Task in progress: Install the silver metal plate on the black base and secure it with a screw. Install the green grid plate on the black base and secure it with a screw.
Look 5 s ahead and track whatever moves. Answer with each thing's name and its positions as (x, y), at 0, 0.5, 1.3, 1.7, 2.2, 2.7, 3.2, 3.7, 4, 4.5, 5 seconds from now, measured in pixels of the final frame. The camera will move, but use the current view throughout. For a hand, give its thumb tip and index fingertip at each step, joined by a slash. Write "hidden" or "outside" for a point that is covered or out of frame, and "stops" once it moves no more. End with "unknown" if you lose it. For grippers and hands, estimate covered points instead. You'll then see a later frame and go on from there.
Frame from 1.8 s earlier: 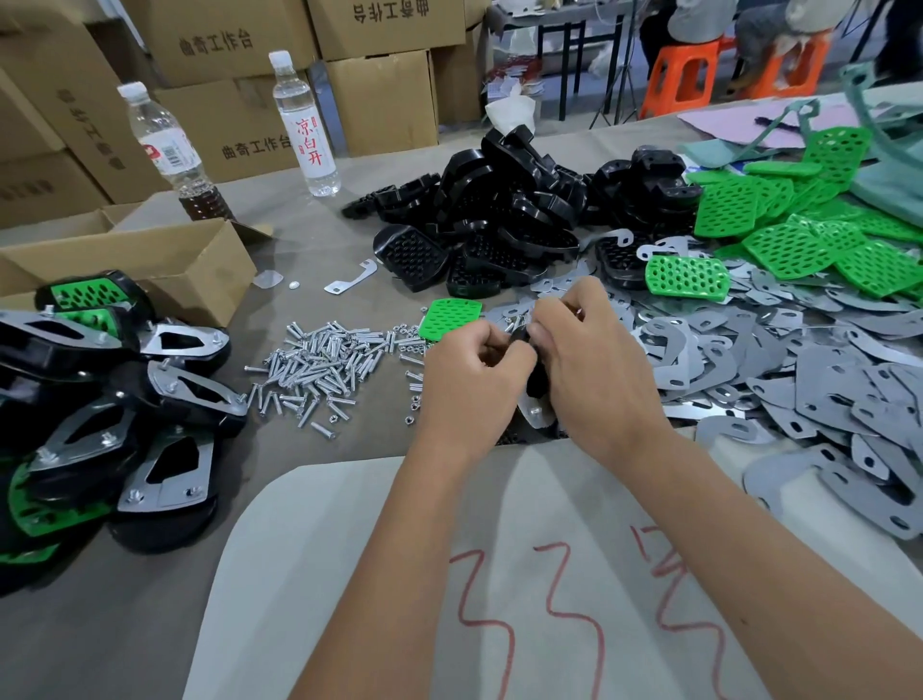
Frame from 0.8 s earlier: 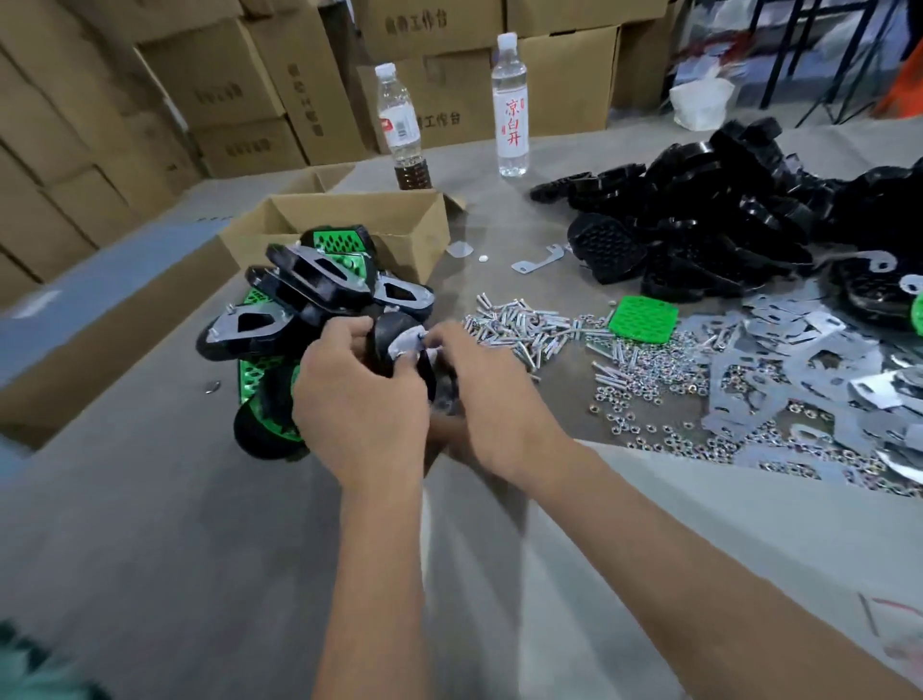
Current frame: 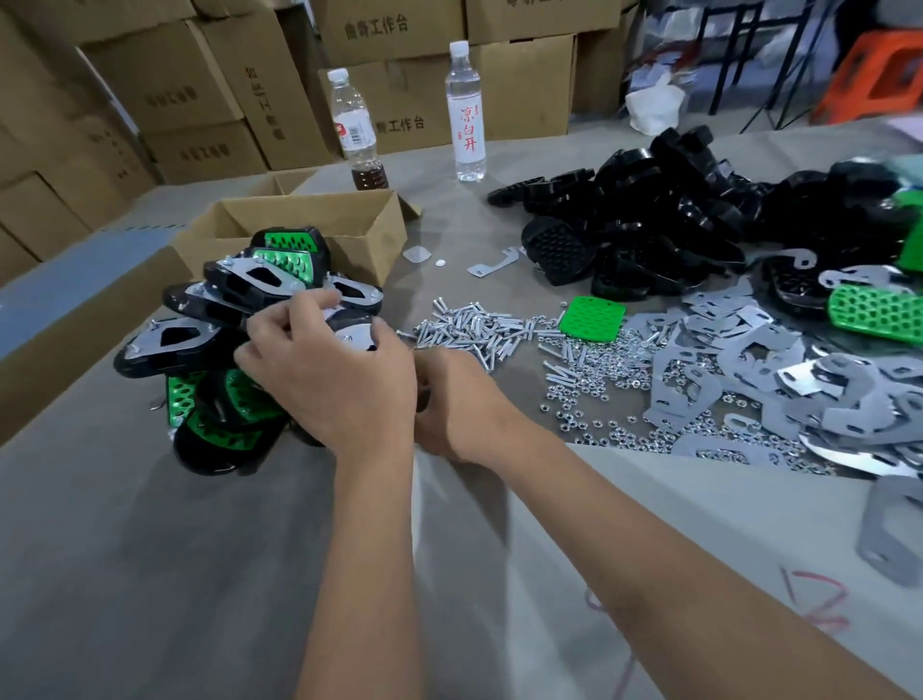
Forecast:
assembled black base with silver plate: (358, 343) (389, 353) stops
black plastic base: (646, 273) (652, 266) (730, 334) (717, 357) (654, 375) (641, 354) (652, 348) (687, 356) (689, 360) (679, 366) (678, 373)
green grid plate: (875, 312) (875, 312) (840, 307) (894, 276) (705, 342) (697, 348) (694, 350) (701, 355) (698, 360) (683, 365) (681, 372)
left hand: (369, 326)/(335, 304) (584, 308)/(589, 288) (729, 310)/(737, 316) (693, 324)/(710, 322) (647, 335)/(628, 347) (620, 340)/(625, 327) (637, 336)/(618, 330) (647, 350)/(659, 318) (642, 352)/(664, 320) (630, 351)/(645, 323) (663, 355)/(651, 343)
right hand: (402, 415)/(410, 407) (660, 296)/(667, 260) (826, 315)/(795, 262) outside (731, 345)/(723, 317) (723, 350)/(712, 334) (722, 354)/(724, 335) (716, 346)/(718, 321) (701, 353)/(736, 337) (683, 364)/(728, 352) (681, 367)/(734, 362)

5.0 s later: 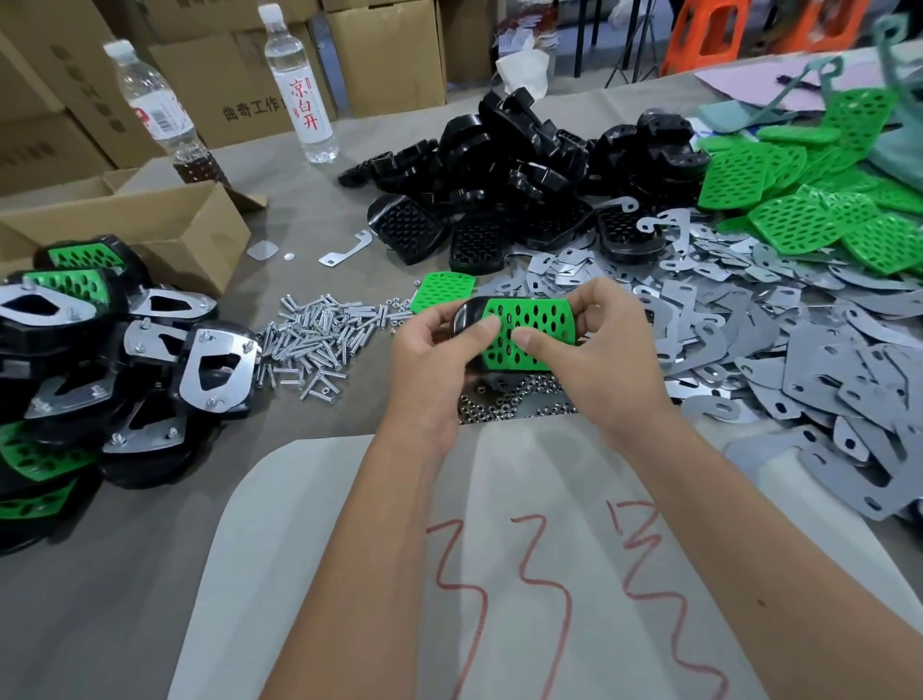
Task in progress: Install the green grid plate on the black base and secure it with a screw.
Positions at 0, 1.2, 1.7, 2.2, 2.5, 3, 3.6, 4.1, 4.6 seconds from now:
black plastic base: (516, 336) (502, 330) (505, 327) (496, 320) (500, 315) (488, 293) (487, 297) (486, 290) (524, 272)
green grid plate: (528, 333) (515, 327) (516, 324) (509, 319) (512, 314) (502, 291) (501, 294) (498, 287) (527, 280)
left hand: (494, 322)/(488, 311) (494, 324)/(493, 308) (498, 320)/(493, 307) (490, 313)/(487, 299) (492, 305)/(494, 295) (518, 329)/(497, 294) (522, 321)/(510, 307) (525, 313)/(511, 303) (499, 288)/(487, 301)
right hand: (512, 331)/(558, 318) (551, 313)/(528, 320) (546, 309)/(523, 314) (542, 312)/(518, 315) (548, 308)/(533, 304) (541, 307)/(522, 311) (539, 310)/(516, 328) (548, 285)/(523, 315) (537, 317)/(525, 298)

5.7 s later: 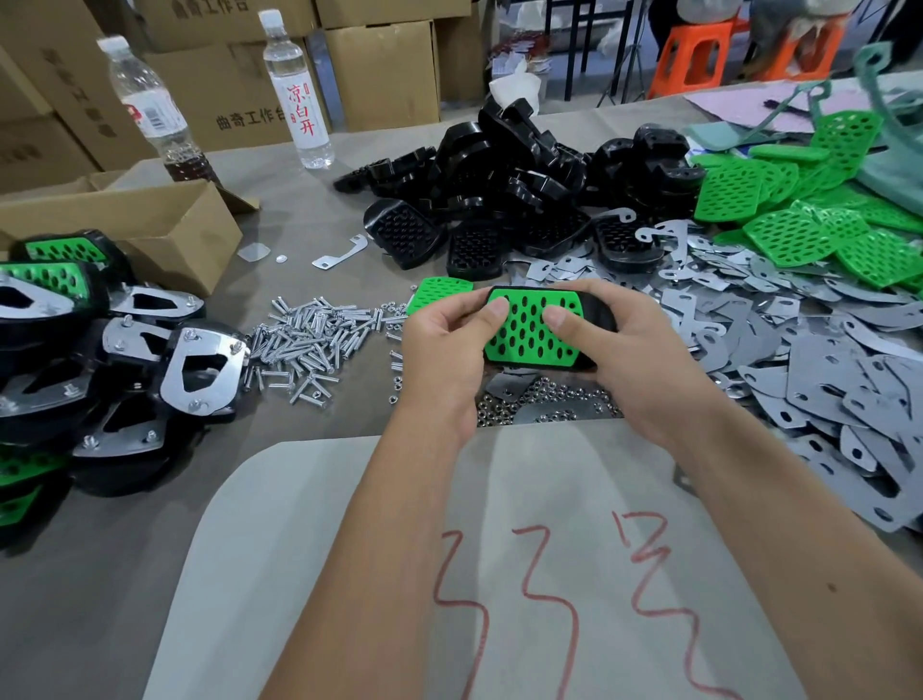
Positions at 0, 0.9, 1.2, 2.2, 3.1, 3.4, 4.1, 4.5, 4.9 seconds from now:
black plastic base: (545, 328) (535, 329) (535, 360) (488, 331) (499, 321) (451, 310) (286, 323) (336, 314) (475, 322)
green grid plate: (532, 328) (520, 328) (524, 370) (489, 344) (503, 331) (457, 321) (299, 328) (344, 322) (477, 334)
silver screw: hidden hidden hidden hidden hidden hidden (375, 328) (442, 315) (514, 301)
left hand: (502, 309)/(505, 301) (514, 334)/(507, 318) (538, 318)/(515, 324) (489, 302)/(483, 312) (506, 309)/(478, 300) (456, 296)/(425, 295) (285, 309)/(247, 325) (337, 297)/(305, 307) (493, 311)/(467, 290)
right hand: (546, 311)/(541, 299) (556, 322)/(538, 297) (543, 334)/(538, 298) (531, 303)/(525, 313) (532, 293)/(512, 289) (489, 292)/(476, 288) (398, 321)/(393, 324) (460, 316)/(453, 330) (534, 296)/(533, 326)

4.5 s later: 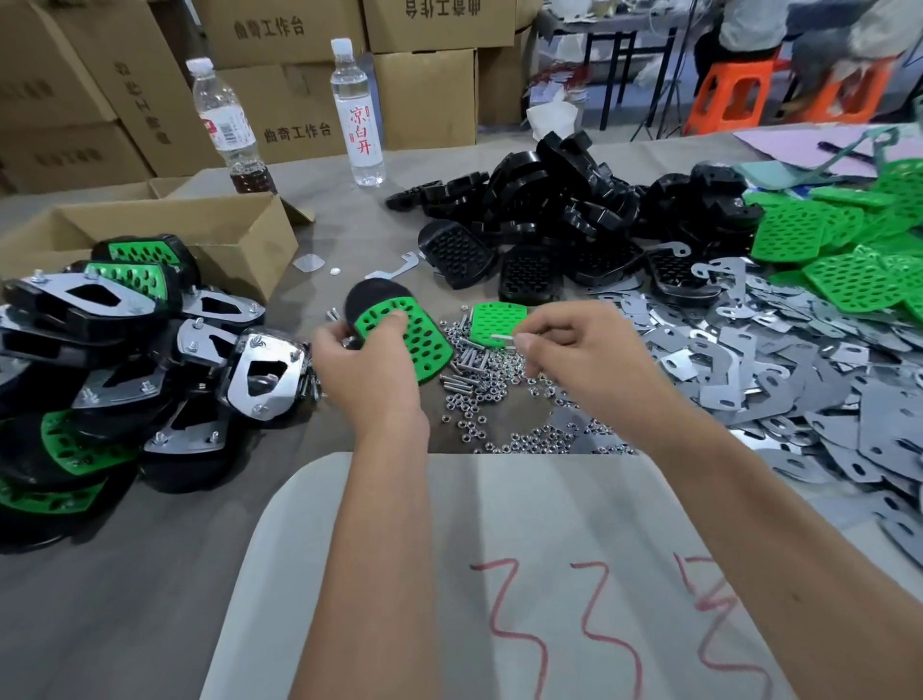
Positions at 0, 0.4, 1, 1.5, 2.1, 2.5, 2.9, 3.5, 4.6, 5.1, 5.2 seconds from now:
black plastic base: (397, 329) (535, 348) (565, 333) (563, 344) (526, 338) (524, 336) (543, 317) (591, 349) (594, 359) (593, 363) (604, 364)
green grid plate: (404, 338) (536, 359) (567, 340) (565, 357) (537, 345) (534, 345) (553, 325) (593, 354) (598, 368) (594, 369) (605, 371)
silver screw: (502, 338) (576, 329) (593, 331) (587, 320) (532, 309) (530, 308) (546, 284) (602, 322) hidden (610, 340) (625, 345)
left hand: (399, 313)/(369, 321) (554, 337)/(528, 315) (587, 344)/(566, 309) (574, 333)/(547, 318) (537, 323)/(495, 332) (531, 325)/(493, 333) (541, 308)/(504, 323) (491, 366)/(468, 359) (590, 350)/(580, 302) (580, 341)/(548, 328) (586, 352)/(548, 324)
right hand: (520, 340)/(512, 354) (596, 325)/(593, 355) (606, 330)/(615, 371) (606, 319)/(598, 335) (567, 354)/(577, 356) (557, 362)/(565, 366) (575, 337)/(571, 329) (602, 339)/(624, 366) (614, 316)/(604, 312) (642, 307)/(638, 333) (632, 313)/(629, 341)

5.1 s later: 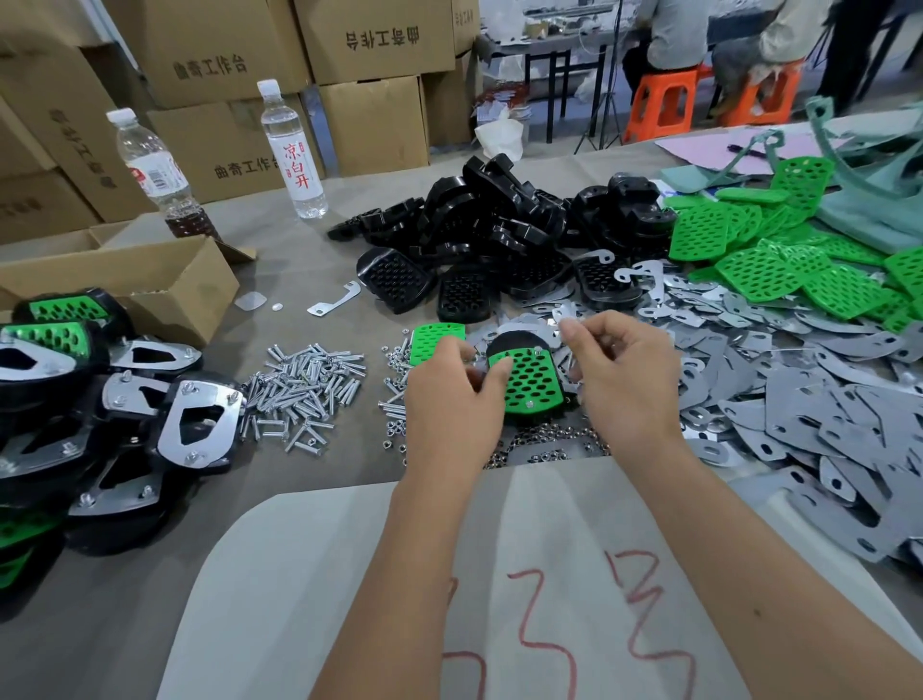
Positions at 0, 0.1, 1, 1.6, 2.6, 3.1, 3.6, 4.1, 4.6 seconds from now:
black plastic base: (525, 375) (535, 375) (539, 356) (554, 351) (489, 339) (337, 323) (390, 340) (470, 337) (483, 338)
green grid plate: (526, 381) (537, 382) (539, 366) (555, 362) (496, 349) (350, 330) (401, 343) (478, 345) (488, 347)
silver screw: (538, 352) (553, 355) hidden hidden (499, 306) (340, 291) (383, 313) (472, 305) (480, 307)
left hand: (510, 355)/(480, 346) (517, 366)/(480, 341) (531, 358)/(522, 294) (534, 356)/(529, 300) (464, 323)/(460, 329) (306, 319)/(297, 327) (376, 333)/(350, 345) (462, 334)/(448, 313) (462, 332)/(462, 315)
right hand: (562, 318)/(561, 343) (555, 324)/(554, 351) (548, 324)/(547, 333) (539, 317)/(586, 325) (508, 355)/(507, 342) (408, 385)/(416, 370) (476, 359)/(470, 367) (526, 336)/(521, 342) (503, 347)/(498, 346)

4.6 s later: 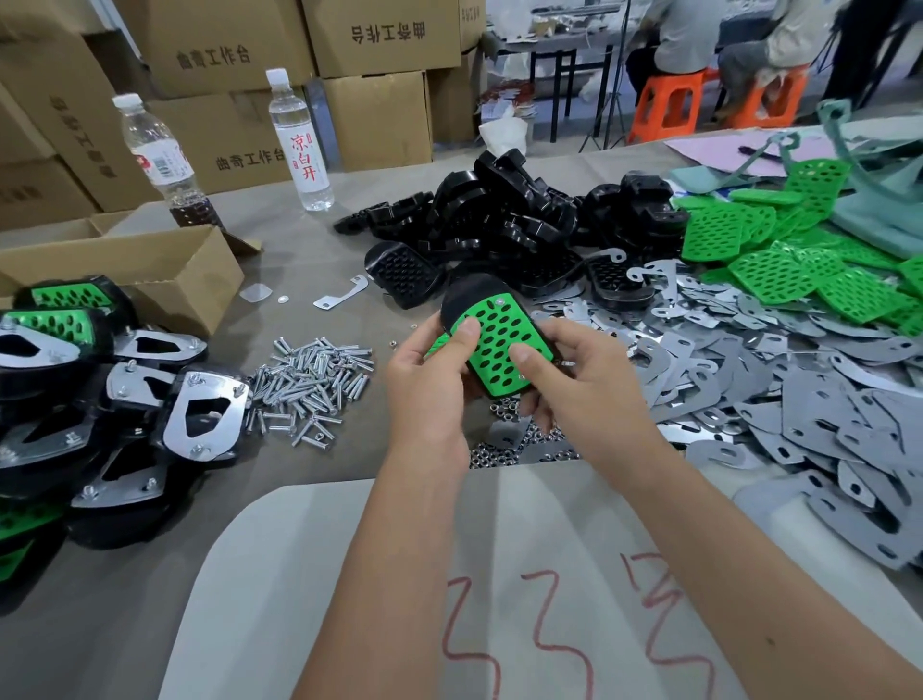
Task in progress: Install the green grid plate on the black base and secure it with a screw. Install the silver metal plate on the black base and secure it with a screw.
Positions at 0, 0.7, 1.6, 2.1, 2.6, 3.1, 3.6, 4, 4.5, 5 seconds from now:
black plastic base: (496, 335) (434, 356) (540, 371) (640, 379) (524, 368) (511, 368) (530, 351) (533, 355) (534, 360) (553, 367)
silver screw: (495, 303) (403, 349) (508, 349) (611, 351) (501, 345) (485, 348) (520, 349) (521, 344) (523, 346) (537, 346)
silver metal plate: hidden hidden hidden (840, 336) (601, 336) (618, 350) (556, 355) (556, 360) (558, 364) (571, 365)
left hand: (475, 328)/(475, 311) (447, 345)/(439, 328) (560, 366)/(552, 346) (657, 372)/(658, 353) (542, 361)/(541, 335) (528, 362)/(515, 335) (531, 351)/(533, 323) (531, 353)/(536, 326) (537, 361)/(537, 326) (551, 370)/(551, 335)
right hand: (518, 344)/(513, 343) (504, 370)/(513, 352) (718, 335)/(756, 333) (765, 375)/(815, 305) (625, 322)/(629, 317) (657, 280)/(618, 334) (553, 345)/(561, 343) (549, 342)/(565, 348) (551, 351)/(580, 345) (561, 350)/(584, 362)

